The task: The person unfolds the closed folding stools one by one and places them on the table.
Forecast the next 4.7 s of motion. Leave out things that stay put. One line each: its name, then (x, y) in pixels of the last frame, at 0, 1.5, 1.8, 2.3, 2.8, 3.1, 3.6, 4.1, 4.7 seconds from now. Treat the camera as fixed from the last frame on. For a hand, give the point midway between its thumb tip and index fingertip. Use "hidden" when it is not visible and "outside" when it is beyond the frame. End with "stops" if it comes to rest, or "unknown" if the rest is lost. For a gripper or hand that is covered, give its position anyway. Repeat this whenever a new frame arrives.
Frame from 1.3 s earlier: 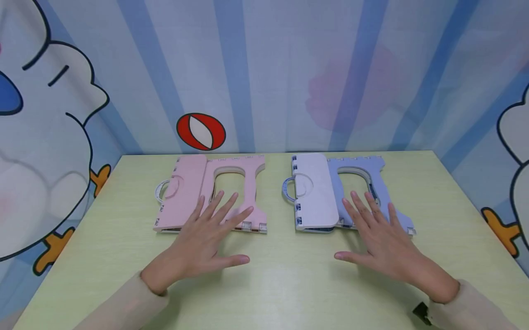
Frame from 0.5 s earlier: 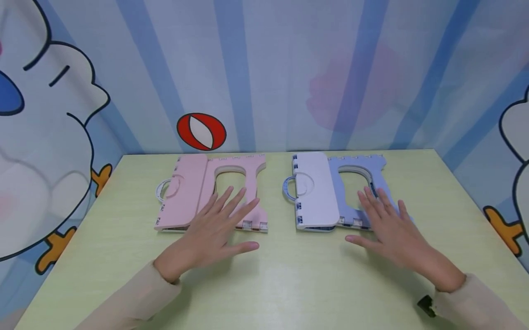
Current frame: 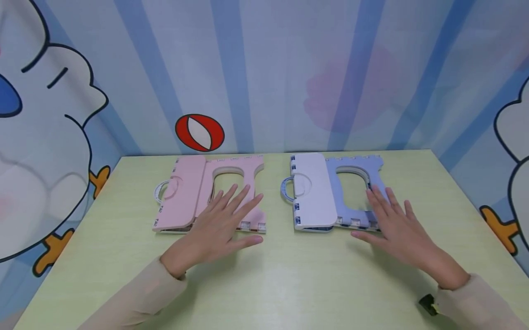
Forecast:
right hand: (353, 206) (371, 210) (372, 210) unknown

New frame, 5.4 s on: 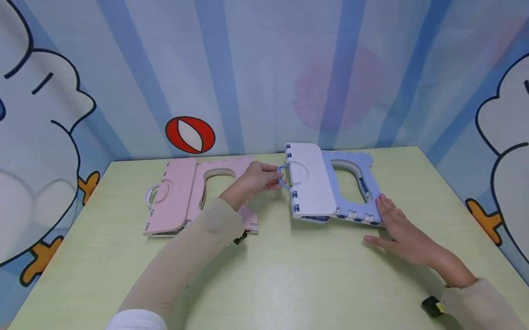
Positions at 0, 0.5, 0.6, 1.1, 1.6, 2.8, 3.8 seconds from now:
blue and white folding stool: (334, 184) (336, 181) (337, 180) (343, 175) (351, 171) (364, 161) (377, 157)
left hand: (279, 172) (282, 165) (283, 163) (289, 154) (299, 143) (327, 125) (351, 114)

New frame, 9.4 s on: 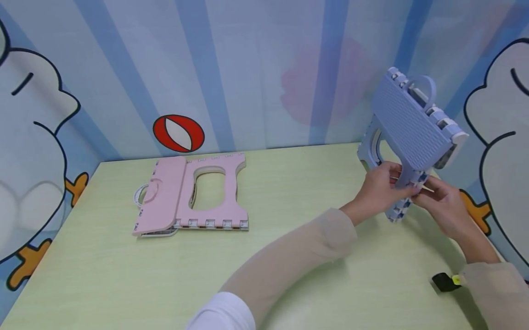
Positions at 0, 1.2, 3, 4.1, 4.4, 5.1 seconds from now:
blue and white folding stool: (409, 145) (409, 143) (403, 145) (396, 145) stops
left hand: (398, 179) (396, 184) (383, 184) (374, 185) stops

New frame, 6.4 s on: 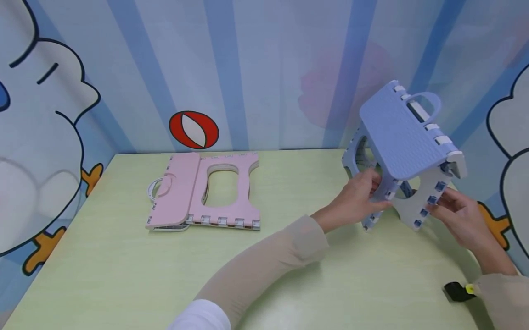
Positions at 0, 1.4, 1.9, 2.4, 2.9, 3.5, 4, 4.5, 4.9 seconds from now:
left hand: (376, 192) (367, 191) (365, 191) (363, 191) (362, 190) (363, 191) (363, 191) (354, 168) (354, 145)
right hand: (411, 193) (411, 193) (413, 193) (413, 193) (415, 193) (415, 193) (414, 195) (426, 187) (447, 168)

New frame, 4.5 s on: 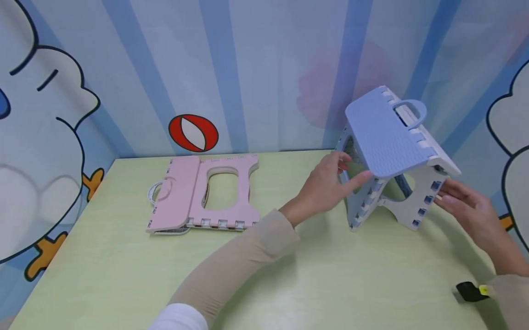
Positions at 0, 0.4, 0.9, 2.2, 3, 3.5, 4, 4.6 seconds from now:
left hand: (352, 168) (351, 146) (363, 127) (390, 123) stops
right hand: (423, 185) (443, 167) (447, 140) (396, 125) stops

